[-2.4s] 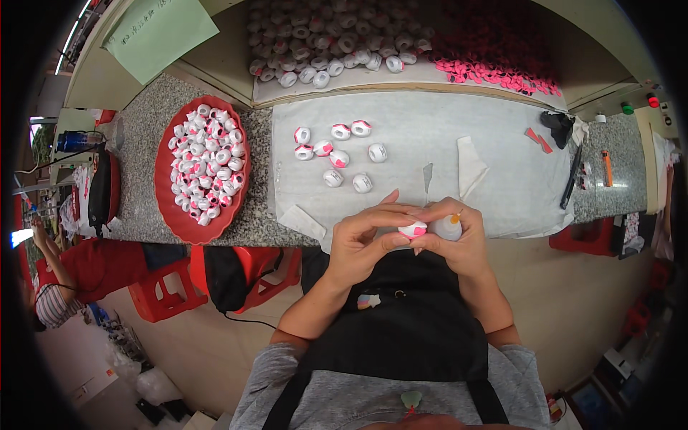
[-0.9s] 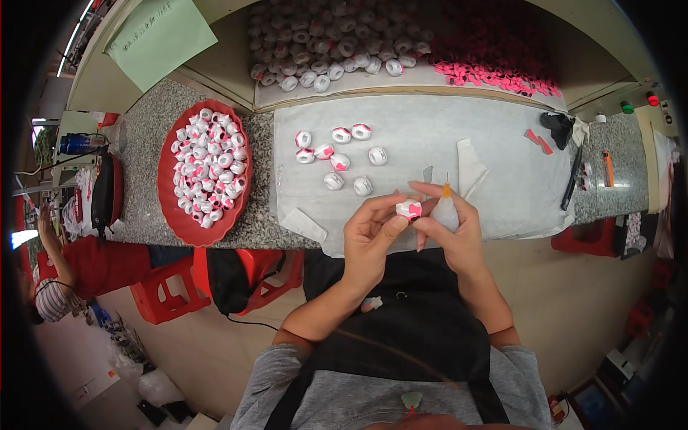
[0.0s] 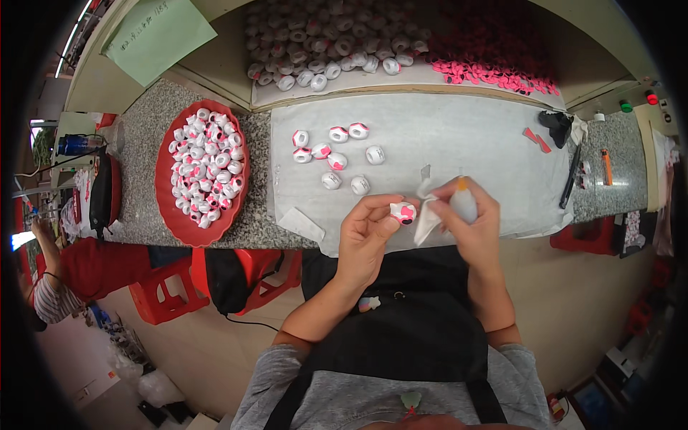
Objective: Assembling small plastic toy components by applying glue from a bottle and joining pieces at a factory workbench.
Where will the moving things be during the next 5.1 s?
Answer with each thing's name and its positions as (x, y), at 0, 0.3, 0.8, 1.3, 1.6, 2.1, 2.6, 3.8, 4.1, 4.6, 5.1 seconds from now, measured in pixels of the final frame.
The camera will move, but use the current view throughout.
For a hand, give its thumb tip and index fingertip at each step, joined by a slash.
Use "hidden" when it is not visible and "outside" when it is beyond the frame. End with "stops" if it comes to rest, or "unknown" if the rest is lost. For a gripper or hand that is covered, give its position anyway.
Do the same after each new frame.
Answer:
glue bottle with orange nozzle: (463, 202) (489, 203) (453, 217) (460, 215) (453, 232) (428, 261) (459, 249) (509, 211) (485, 244) (459, 261) (463, 265)
white and pink toy head: (403, 212) (408, 208) (407, 210) (408, 210) (407, 212) (410, 219) (420, 220) (400, 196) (389, 208) (394, 208) (396, 210)
folded white tissue: (427, 219) (446, 174) stops
left hand: (394, 219)/(396, 199) (397, 214)/(404, 193) (403, 220)/(402, 199) (400, 219)/(403, 200) (407, 229)/(402, 199) (409, 231)/(409, 205) (418, 229)/(418, 207) (397, 211)/(394, 180) (384, 223)/(382, 190) (391, 225)/(388, 193) (392, 225)/(389, 193)
right hand: (435, 203)/(438, 195) (471, 194)/(470, 192) (419, 216)/(425, 208) (428, 213)/(428, 205) (421, 226)/(425, 211) (421, 230)/(422, 219) (440, 229)/(444, 221) (506, 222)/(517, 197) (476, 253)/(504, 224) (429, 281)/(473, 253) (437, 285)/(480, 260)

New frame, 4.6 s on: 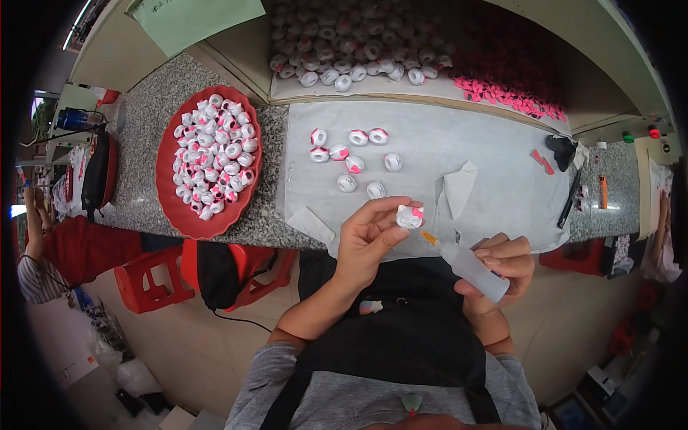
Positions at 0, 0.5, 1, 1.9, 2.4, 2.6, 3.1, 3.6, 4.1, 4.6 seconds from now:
glue bottle with orange nozzle: (473, 270) (476, 274) (471, 275) (479, 268) (488, 98) (476, 92) (490, 91) (482, 164) (463, 209) (460, 210)
white and pink toy head: (410, 216) (412, 218) (414, 219) (415, 216) (388, 203) (381, 202) (392, 203) (405, 198) (417, 210) (417, 212)
small pink and black plastic piece: hidden hidden hidden hidden hidden hidden hidden (442, 168) (423, 219) (423, 214)
left hand: (406, 232)/(405, 200) (407, 232)/(405, 200) (410, 233)/(409, 202) (411, 233)/(413, 204) (387, 220)/(383, 191) (381, 218)/(376, 186) (392, 220)/(388, 188) (404, 215)/(401, 185) (410, 224)/(416, 202) (412, 226)/(416, 204)
right hand: (443, 289)/(487, 263) (451, 292)/(492, 270) (447, 292)/(488, 271) (452, 287)/(495, 261) (482, 106)/(484, 93) (475, 103)/(473, 86) (484, 99)/(486, 88) (456, 175)/(458, 170) (433, 223)/(439, 211) (430, 227)/(440, 205)

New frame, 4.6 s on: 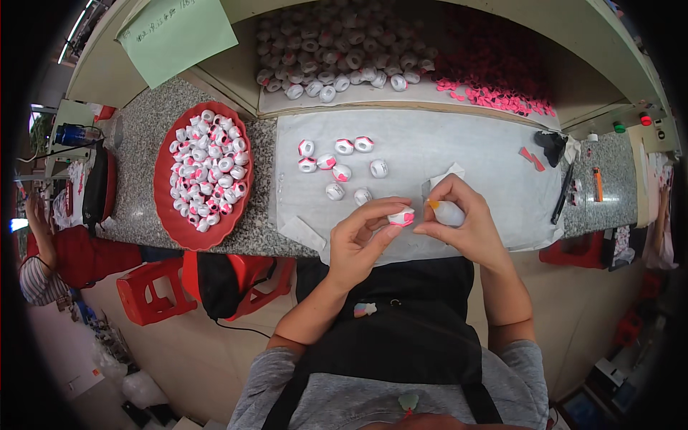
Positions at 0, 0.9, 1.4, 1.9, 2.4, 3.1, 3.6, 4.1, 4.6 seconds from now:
glue bottle with orange nozzle: (447, 213) (442, 232) (442, 229) (423, 226) (459, 217) (471, 221) (497, 234) (459, 276) (459, 278)
white and pink toy head: (402, 217) (413, 238) (412, 234) (369, 221) hidden hidden (316, 177) stops
small pink and black plastic piece: (409, 218) (418, 241) (418, 236) (374, 221) hidden hidden (316, 180) stops
white and pink toy head: hidden hidden hidden hidden hidden hidden (390, 211) (395, 222) (398, 224)
left hand: (399, 230)/(402, 208) (402, 249)/(407, 233) (405, 244)/(409, 224) (367, 231)/(366, 212) (386, 108)/(376, 96) (402, 84)/(401, 75) (387, 224)/(392, 206) (394, 238)/(389, 207) (398, 239)/(392, 208)
right hand: (418, 230)/(426, 209) (413, 253)/(410, 227) (414, 247)/(411, 224) (399, 237)/(394, 204) (433, 226)/(433, 194) (465, 231)/(467, 197) (487, 246)/(507, 223) (434, 297)/(476, 269) (431, 298)/(475, 272)

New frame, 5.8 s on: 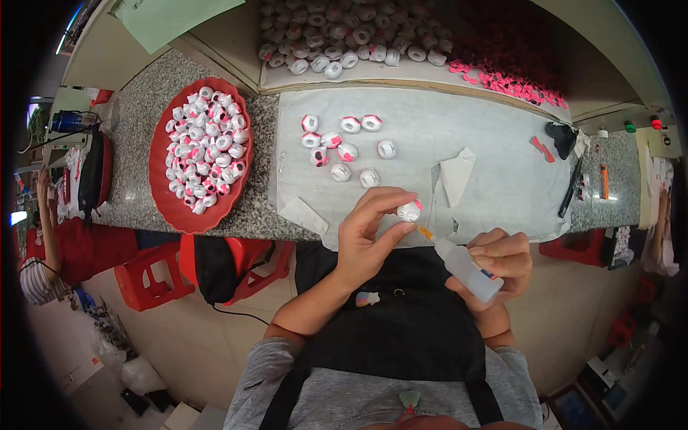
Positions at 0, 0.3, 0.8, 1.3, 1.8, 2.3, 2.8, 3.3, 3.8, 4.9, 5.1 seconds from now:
glue bottle with orange nozzle: (467, 269) (496, 236) (471, 82) (483, 101) (477, 68) (476, 195) (458, 204) (448, 212) (451, 217) (450, 218) (444, 215)
white and pink toy head: (409, 211) (390, 197) (363, 186) (368, 183) (363, 182) (395, 193) (407, 203) (415, 217) (418, 224) (414, 219) (411, 219)
small pink and black plastic piece: hidden hidden hidden hidden hidden (427, 203) (410, 210) (420, 220) (424, 227) (418, 223) (414, 222)
left hand: (411, 228)/(411, 200) (391, 216)/(386, 184) (368, 204)/(355, 171) (373, 201)/(362, 167) (368, 200)/(354, 167) (397, 211)/(392, 181) (405, 222)/(405, 200) (408, 229)/(411, 207) (413, 237)/(414, 220) (409, 231)/(412, 208) (408, 231)/(409, 209)
right hand: (438, 290)/(483, 263) (477, 249)/(510, 227) (464, 87)/(475, 74) (484, 105)/(478, 84) (470, 74)/(476, 64) (438, 206)/(445, 200) (423, 213)/(430, 207) (415, 233)/(417, 206) (419, 237)/(419, 212) (421, 229)/(417, 205) (417, 230)/(413, 206)

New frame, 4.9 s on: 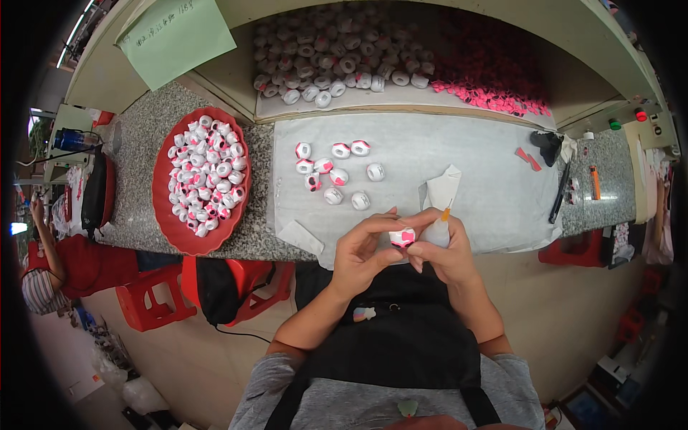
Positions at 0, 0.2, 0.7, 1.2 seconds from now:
glue bottle with orange nozzle: (436, 233) (431, 231) (439, 222) (469, 234)
white and pink toy head: (402, 236) (400, 237) (301, 205) hidden
small pink and black plastic piece: (406, 240) (403, 239) (306, 206) hidden
left hand: (398, 248)/(400, 226) (398, 248)/(397, 228) (302, 216)/(293, 198) (403, 87)/(420, 76)
right hand: (410, 246)/(404, 223) (405, 247)/(401, 224) (420, 233)/(408, 203) (454, 244)/(450, 213)

